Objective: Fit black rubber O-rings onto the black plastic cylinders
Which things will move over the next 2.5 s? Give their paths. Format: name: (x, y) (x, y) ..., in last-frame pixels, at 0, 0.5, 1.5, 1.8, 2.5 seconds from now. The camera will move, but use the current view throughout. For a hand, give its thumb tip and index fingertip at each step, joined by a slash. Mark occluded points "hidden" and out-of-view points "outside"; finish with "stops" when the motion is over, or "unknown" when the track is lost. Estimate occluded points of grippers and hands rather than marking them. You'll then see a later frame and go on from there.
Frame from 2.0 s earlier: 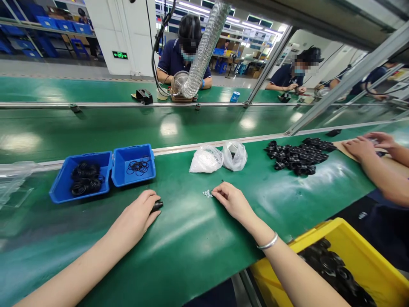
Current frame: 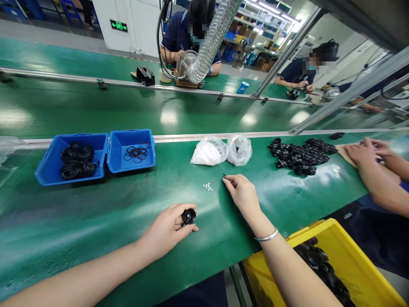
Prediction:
black plastic cylinder: (189, 217) (188, 214) (183, 211) (183, 212) (226, 195)
left hand: (194, 224)/(197, 210) (193, 225)/(197, 210) (190, 221)/(194, 206) (192, 211)/(197, 207) (198, 224)/(197, 203)
right hand: (225, 178)/(224, 180) (209, 196)/(209, 199) (197, 223)/(185, 209) (204, 212)/(196, 199) (223, 201)/(223, 189)

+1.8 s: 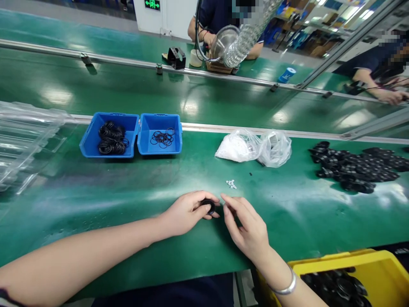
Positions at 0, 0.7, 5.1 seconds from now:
black plastic cylinder: (208, 206) (252, 197) hidden
left hand: (216, 207)/(220, 204) (221, 222)/(220, 200) outside
right hand: (228, 211)/(222, 196) (249, 203)/(251, 191) unknown

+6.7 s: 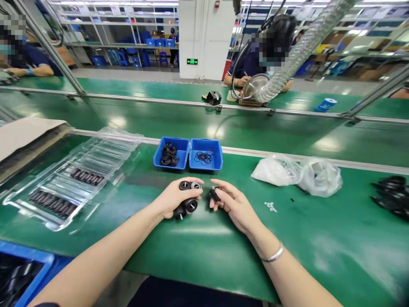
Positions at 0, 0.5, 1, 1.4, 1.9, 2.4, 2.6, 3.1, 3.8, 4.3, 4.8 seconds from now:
handful of black plastic cylinders: (187, 200) (184, 200) (185, 213) (180, 202) (180, 202) (177, 209) (177, 210) (177, 206) (175, 212) (178, 206) (175, 204)
black plastic cylinder: hidden hidden (201, 199) (212, 184) (211, 187) hidden hidden hidden hidden hidden hidden
black plastic cylinder: hidden hidden hidden hidden (193, 193) (194, 196) (197, 192) (204, 184) stops
black plastic cylinder: hidden hidden hidden hidden hidden hidden hidden (184, 190) (189, 195) (198, 170) (195, 185)
black plastic cylinder: hidden hidden hidden hidden hidden hidden hidden (176, 203) (176, 207) (180, 192) (177, 183)
left hand: (203, 190)/(202, 183) (193, 181)/(199, 182) (204, 197)/(206, 202) (191, 179)/(199, 185) (186, 175)/(197, 184) (187, 176)/(202, 185) (187, 175)/(202, 186) (183, 173)/(198, 183) (187, 176)/(203, 200) (178, 173)/(190, 189) (176, 174)/(185, 183)
right hand: (217, 191)/(211, 182) (217, 192)/(217, 185) (199, 207)/(193, 193) (215, 178)/(211, 190) (209, 193)/(211, 182) (195, 201)/(187, 188) (197, 196)/(192, 183) (202, 187)/(195, 175) (187, 193)/(183, 186) (195, 174)/(196, 163) (193, 188)/(189, 172)

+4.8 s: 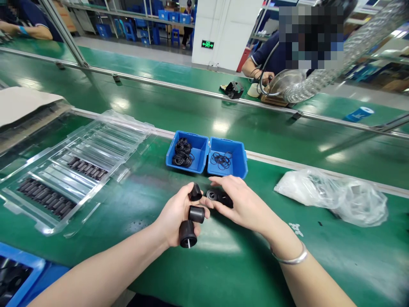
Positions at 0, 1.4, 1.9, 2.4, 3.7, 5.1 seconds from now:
handful of black plastic cylinders: (192, 220) hidden hidden hidden hidden (182, 217)
left hand: (195, 182)/(204, 195) (207, 205)/(202, 188) (207, 201)/(201, 184) (208, 200)/(202, 187) (204, 200)/(198, 186) (195, 174)/(205, 181)
right hand: (213, 202)/(209, 181) (233, 213)/(231, 190) (229, 209)/(227, 191) (227, 208)/(224, 191) (227, 209)/(228, 188) (249, 206)/(251, 190)

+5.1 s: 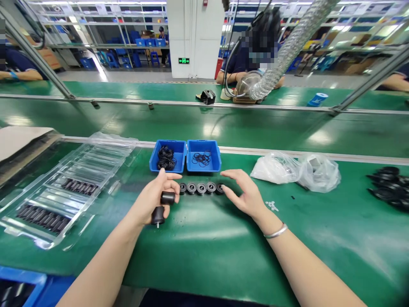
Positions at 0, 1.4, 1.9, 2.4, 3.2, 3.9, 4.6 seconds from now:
handful of black plastic cylinders: (162, 207) (172, 232) (204, 211) (222, 203) (217, 204) (218, 200) (219, 198)
right hand: (222, 190)/(220, 176) (173, 249)/(172, 226) (205, 215)/(201, 202) (224, 197)/(219, 192) (214, 212)/(215, 192) (223, 204)/(225, 184) (223, 205)/(225, 184)

